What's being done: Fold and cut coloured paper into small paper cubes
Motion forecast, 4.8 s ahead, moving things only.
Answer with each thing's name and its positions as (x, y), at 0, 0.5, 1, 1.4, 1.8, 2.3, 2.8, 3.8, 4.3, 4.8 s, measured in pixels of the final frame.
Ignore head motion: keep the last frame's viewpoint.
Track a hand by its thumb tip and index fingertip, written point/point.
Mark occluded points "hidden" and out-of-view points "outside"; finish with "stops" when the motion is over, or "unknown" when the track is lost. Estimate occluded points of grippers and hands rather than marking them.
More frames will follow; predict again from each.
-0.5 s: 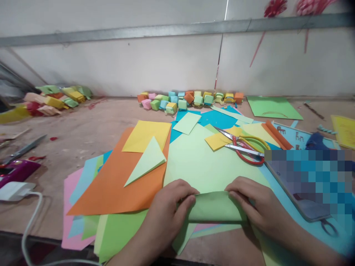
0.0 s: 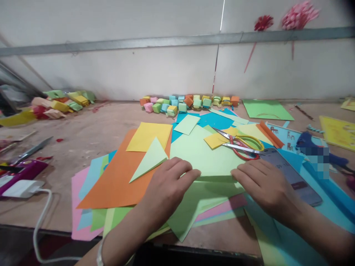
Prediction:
light green paper square: (215, 188) (210, 180) (212, 180) (214, 179) (216, 178) stops
left hand: (189, 173)/(198, 175) (191, 170)/(195, 173) (191, 170)/(194, 175) (198, 170)/(203, 176) (210, 166)/(204, 171) (215, 190)/(204, 174) (208, 190)/(215, 170) (209, 193)/(215, 170) stops
right hand: (243, 179)/(234, 178) (231, 167)/(230, 175) (230, 166)/(228, 174) (228, 165)/(228, 173) (227, 165)/(228, 173) (227, 165)/(228, 174) (221, 195)/(213, 187) (231, 164)/(224, 149) (230, 162)/(228, 159) (232, 163)/(248, 179)

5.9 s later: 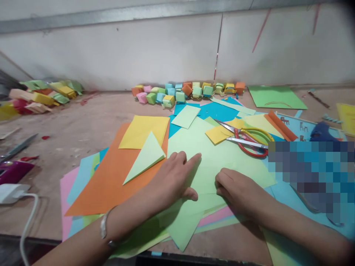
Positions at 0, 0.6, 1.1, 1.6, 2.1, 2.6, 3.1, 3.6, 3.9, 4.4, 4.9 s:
light green paper square: (206, 183) (208, 182) (211, 169) (213, 165) (214, 165) (213, 164) (215, 164) (215, 164) (214, 164) (214, 165) (213, 178)
left hand: (195, 194)/(198, 158) (196, 178)/(198, 168) (201, 166)/(197, 157) (197, 163)/(192, 163) (194, 158)/(185, 168) (193, 158)/(183, 168) (186, 165)/(185, 171) (235, 209)/(227, 177) (251, 218)/(225, 174) (225, 212)/(203, 176) (201, 171)/(184, 143)
right hand: (221, 186)/(222, 192) (224, 176)/(217, 174) (227, 159)/(224, 164) (225, 165)/(228, 170) (227, 164)/(230, 169) (231, 152)/(234, 162) (232, 155)/(234, 163) (236, 159)/(233, 162) (235, 164)/(232, 162) (238, 159)/(233, 163) (227, 160)/(226, 167)

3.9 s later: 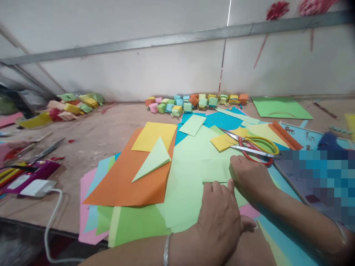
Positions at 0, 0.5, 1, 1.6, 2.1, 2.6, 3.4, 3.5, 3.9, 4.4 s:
light green paper square: (219, 171) (219, 172) (218, 183) (218, 188) (220, 176) (214, 170) (212, 181) (210, 178) (207, 175) (205, 174)
left hand: (257, 228)/(230, 181) (230, 220)/(208, 182) (206, 176)/(191, 149) (199, 181)/(197, 188) (196, 170)/(201, 165) (185, 170)/(192, 179) (200, 202)/(204, 195) (199, 197)/(201, 198) (196, 195)/(204, 194) (198, 196)/(208, 187)
right hand: (240, 171)/(237, 170) (243, 166)/(238, 170) (231, 166)/(231, 173) (229, 168)/(230, 175) (234, 160)/(233, 165) (233, 174)/(223, 159) (236, 177)/(224, 175) (236, 179)/(223, 176) (234, 196)/(217, 192) (227, 199)/(214, 199)

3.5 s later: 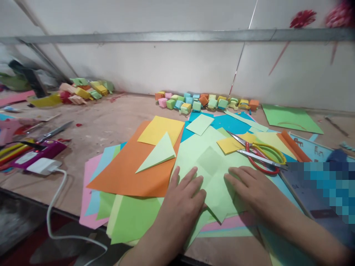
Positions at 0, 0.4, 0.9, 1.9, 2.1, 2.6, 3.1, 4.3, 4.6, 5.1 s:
left hand: (200, 197)/(203, 198) (199, 194)/(206, 194) (201, 196)/(211, 188) (200, 208)/(205, 201) (199, 207)/(205, 202) (205, 198)/(205, 208) (205, 197)/(209, 201) (223, 218)/(221, 199) (223, 225)/(218, 201) (222, 232)/(220, 204)
right hand: (241, 183)/(227, 179) (239, 201)/(221, 194) (231, 202)/(217, 200) (224, 188)/(227, 196) (223, 188)/(227, 197) (221, 185)/(227, 197) (221, 186)/(226, 194) (238, 191)/(241, 204) (237, 211)/(223, 201) (236, 211)/(223, 199)

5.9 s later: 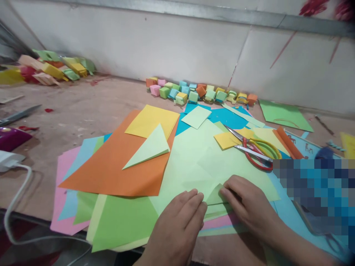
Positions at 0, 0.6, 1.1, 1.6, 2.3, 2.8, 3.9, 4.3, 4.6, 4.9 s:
left hand: (197, 218)/(207, 207) (205, 215)/(209, 203) (207, 218)/(209, 203) (211, 213)/(214, 210) (214, 216)/(220, 200) (227, 216)/(226, 199) (216, 215)/(218, 195) (210, 222)/(216, 208) stops
right hand: (222, 187)/(228, 200) (219, 189)/(228, 197) (220, 186)/(228, 197) (219, 186)/(230, 192) (219, 188)/(230, 194) (241, 190)/(243, 193) (257, 178)/(237, 174) (239, 206)/(239, 207) (230, 192)/(234, 198) (223, 185)/(232, 193)

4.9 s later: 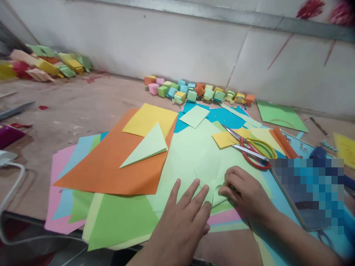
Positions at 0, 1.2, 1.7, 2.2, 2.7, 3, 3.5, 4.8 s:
light green paper square: (211, 177) (212, 176) (213, 177) (214, 181) (215, 180) (215, 181) (220, 181) (211, 177)
left hand: (207, 220)/(211, 207) (218, 238)/(215, 203) (218, 233)/(221, 201) (227, 237)/(224, 202) (225, 227)/(221, 205) (219, 218)/(221, 206) (192, 192)/(206, 193) (206, 214)/(210, 201)
right hand: (220, 184)/(229, 192) (221, 180)/(228, 188) (219, 184)/(224, 188) (236, 187)/(244, 184) (235, 188)/(244, 186) (235, 185)/(243, 185) (244, 178)/(234, 180) (239, 196)/(227, 193)

